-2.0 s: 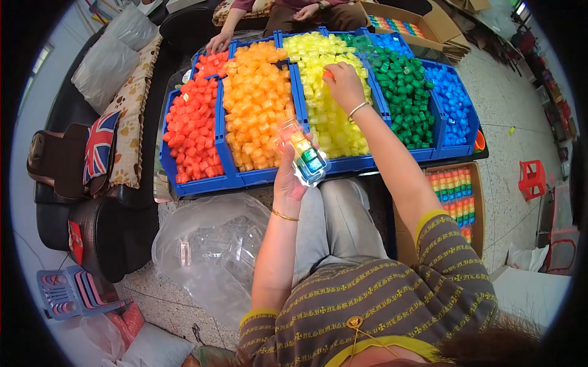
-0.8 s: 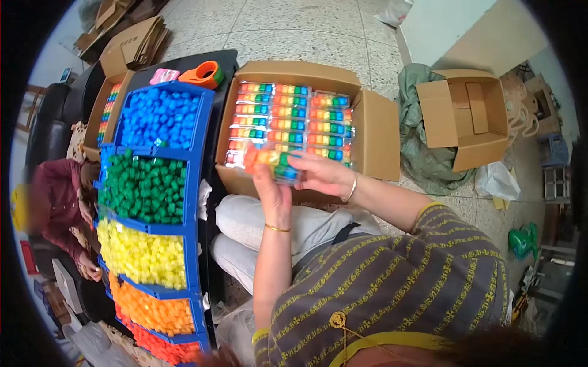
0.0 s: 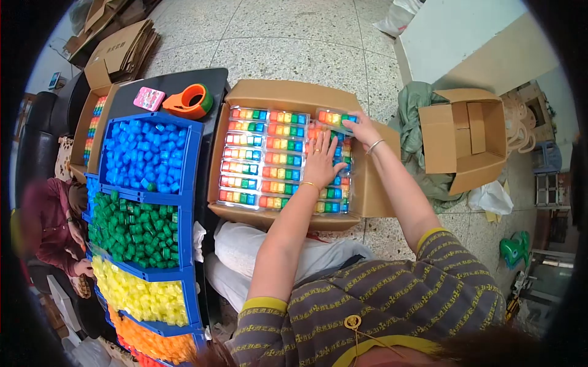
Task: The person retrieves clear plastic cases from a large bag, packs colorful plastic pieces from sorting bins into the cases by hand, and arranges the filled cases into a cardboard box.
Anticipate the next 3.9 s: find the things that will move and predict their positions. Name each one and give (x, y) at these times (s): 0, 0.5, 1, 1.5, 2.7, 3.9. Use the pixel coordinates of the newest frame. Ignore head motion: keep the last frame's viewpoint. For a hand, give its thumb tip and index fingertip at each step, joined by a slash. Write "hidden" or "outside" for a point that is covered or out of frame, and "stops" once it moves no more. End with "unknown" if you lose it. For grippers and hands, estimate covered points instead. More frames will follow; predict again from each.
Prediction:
clear case filled with rainbow pieces: (336, 120) (331, 118) (329, 118) (327, 120) (312, 138) hidden
right hand: (341, 122)/(344, 115) (337, 123)/(354, 116) (337, 128)/(335, 127) (338, 126)/(335, 120) (317, 130)/(313, 112) (103, 278)/(97, 271)

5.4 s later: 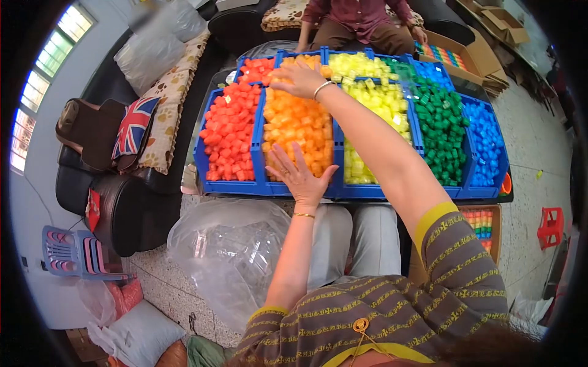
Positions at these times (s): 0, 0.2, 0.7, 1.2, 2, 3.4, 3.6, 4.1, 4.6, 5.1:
left hand: (335, 166)/(294, 141) (336, 162)/(293, 136) (336, 164)/(301, 137) (303, 171)/(251, 159) (249, 153)/(210, 144) (456, 193)/(450, 151) (458, 194)/(461, 159) (459, 188)/(464, 161) (456, 202)/(470, 181) (445, 202)/(465, 191)
right hand: (271, 87)/(272, 73) (278, 110)/(277, 95) (286, 126)/(284, 100) (237, 92)/(235, 83) (222, 140)/(214, 119) (442, 139)/(449, 120) (474, 122)/(478, 111) (473, 124)/(474, 117) (481, 150)/(483, 138) (479, 130)/(481, 121)

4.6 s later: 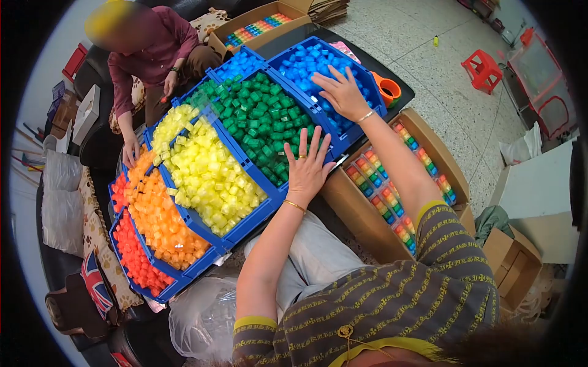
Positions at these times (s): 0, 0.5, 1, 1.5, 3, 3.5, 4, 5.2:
large translucent plastic bag: (204, 319) (204, 319) (204, 319) (241, 317) (228, 323) (228, 321) (221, 326) (221, 326)
bunch of empty clear cases: hidden hidden hidden hidden hidden hidden (266, 301) (236, 313)
left hand: (334, 164)/(329, 135) (323, 173)/(329, 150) (239, 295)/(214, 292) (270, 363)/(268, 361) (262, 324)/(235, 324) (245, 320)/(245, 323) (267, 316)/(253, 321) (216, 334)/(224, 322)
right hand: (320, 94)/(313, 81) (290, 86)/(284, 77) (205, 122)/(203, 118) (200, 302)/(199, 300) (242, 302)/(232, 271) (251, 287)/(251, 274) (256, 309)/(267, 289) (212, 332)/(221, 309)

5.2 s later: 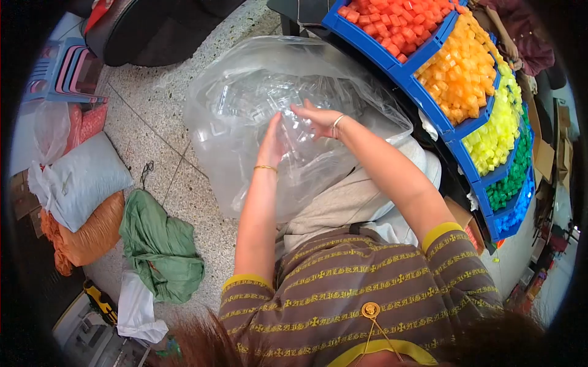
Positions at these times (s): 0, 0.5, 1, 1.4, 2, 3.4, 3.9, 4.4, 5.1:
bunch of empty clear cases: (294, 124) (288, 92) (319, 158) (318, 82) (495, 46) (496, 65) stops
left hand: (276, 111)/(284, 114) (268, 88)/(280, 86) (309, 152)/(319, 148) (323, 109)/(331, 90) (519, 51)/(516, 51) (355, 92)/(354, 84) (331, 146)/(331, 140) (304, 129)/(283, 91) (288, 156)/(258, 132)
right hand: (290, 108)/(306, 107) (276, 95)/(295, 77) (314, 152)/(331, 140) (343, 118)/(360, 79) (523, 59)/(502, 59) (391, 156)/(389, 152) (368, 117)/(367, 113) (387, 165)/(387, 164) (337, 91)/(338, 80)

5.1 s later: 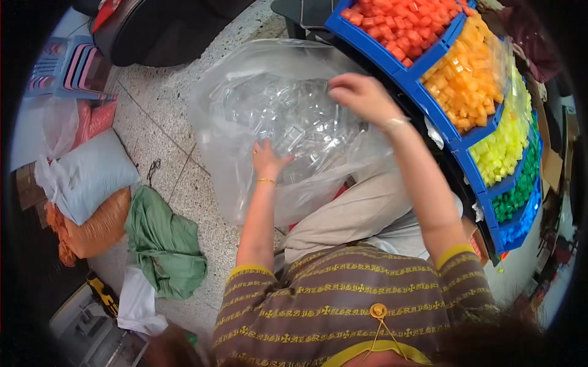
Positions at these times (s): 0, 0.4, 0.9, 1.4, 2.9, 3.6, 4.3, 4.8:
bunch of empty clear cases: hidden hidden (298, 142) (301, 147) (297, 127) (362, 152) (410, 229) (403, 230)
left hand: (292, 159)/(262, 134) (299, 160)/(276, 122) (288, 145)/(269, 137) (290, 132)/(281, 130) (288, 105)/(280, 108) (381, 144)/(386, 133) (426, 243)/(416, 231) (405, 248)/(399, 227)
right hand: (339, 96)/(341, 84) (321, 127)/(335, 94) (309, 133)/(319, 104) (288, 128)/(296, 121) (287, 98)/(301, 98) (397, 127)/(393, 107) (429, 261)/(440, 226) (420, 257)/(437, 225)

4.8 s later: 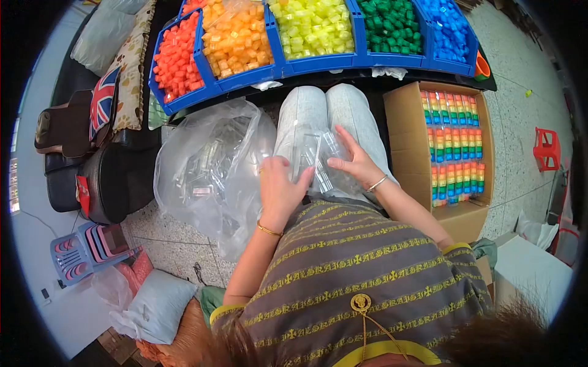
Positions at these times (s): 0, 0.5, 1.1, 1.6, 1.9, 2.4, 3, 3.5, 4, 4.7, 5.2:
bunch of empty clear cases: (319, 161) (322, 141) outside outside outside stops
single clear plastic case: hidden hidden hidden hidden hidden hidden outside (313, 35) (339, 66) (320, 65) (277, 65)
blue plastic piece: hidden hidden hidden hidden hidden hidden hidden (446, 26) (340, 78) (324, 79) (283, 81)
green plastic piece: hidden hidden hidden hidden hidden hidden hidden hidden hidden (324, 65) (280, 72)
left hand: (310, 173)/(287, 165) (326, 147)/(308, 130) outside outside outside outside outside (311, 33)/(321, 26) (338, 53)/(347, 53) (318, 56)/(323, 52) (263, 61)/(281, 54)
right hand: (329, 165)/(336, 128) (328, 145)/(335, 112) outside outside outside outside (422, 7)/(422, 1) (439, 23)/(442, 20) (364, 68)/(363, 62) (336, 61)/(334, 52) (290, 47)/(289, 41)

